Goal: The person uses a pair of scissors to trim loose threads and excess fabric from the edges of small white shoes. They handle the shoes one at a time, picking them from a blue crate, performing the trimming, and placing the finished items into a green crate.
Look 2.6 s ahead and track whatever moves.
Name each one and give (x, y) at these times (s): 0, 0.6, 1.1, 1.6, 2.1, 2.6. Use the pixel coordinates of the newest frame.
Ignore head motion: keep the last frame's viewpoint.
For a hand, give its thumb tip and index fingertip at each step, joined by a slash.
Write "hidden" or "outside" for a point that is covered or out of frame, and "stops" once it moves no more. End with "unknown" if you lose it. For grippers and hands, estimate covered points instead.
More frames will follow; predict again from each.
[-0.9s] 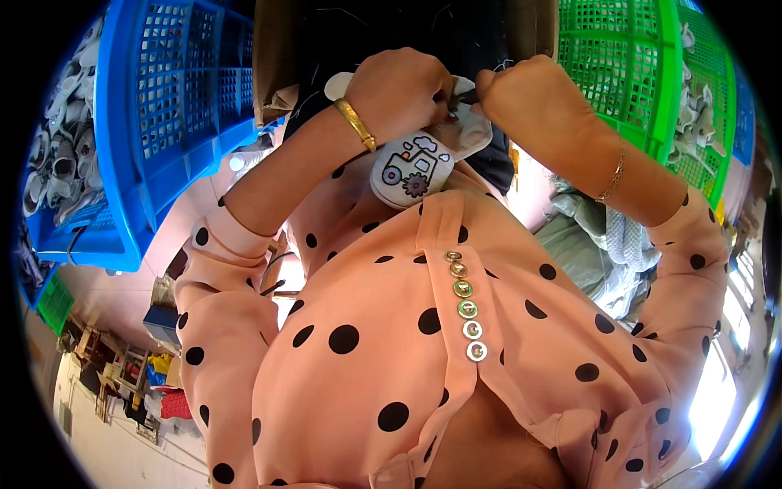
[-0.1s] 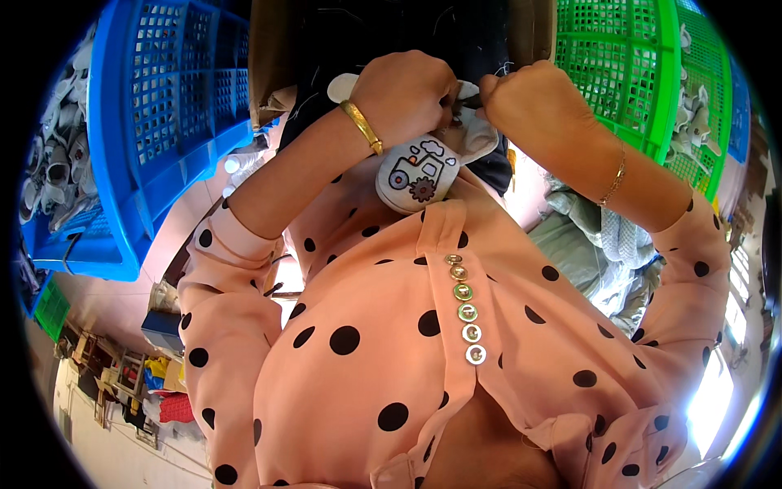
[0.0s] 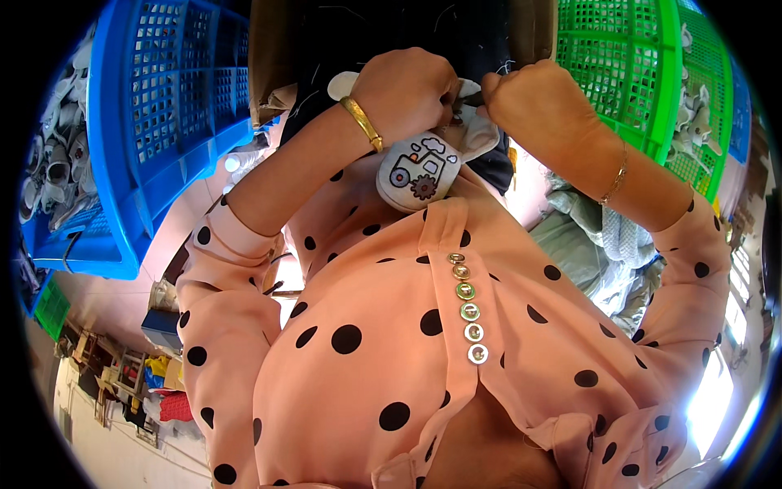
small white shoe with tractor design: (433, 149) (434, 152) (430, 145) (430, 145) (424, 97) (404, 70)
small dark scissors: (473, 99) (463, 102) (481, 114) (465, 109) (492, 143) (517, 98)
left hand: (439, 111)/(438, 106) (438, 113)/(443, 106) (404, 52)/(407, 53) (308, 18)/outside (429, 143)/(435, 101) (425, 143)/(430, 97)
right hand: (516, 112)/(514, 111) (506, 111)/(502, 102) (487, 125)/(512, 111) (449, 119)/(454, 137) (469, 150)/(471, 121) (478, 114)/(482, 79)

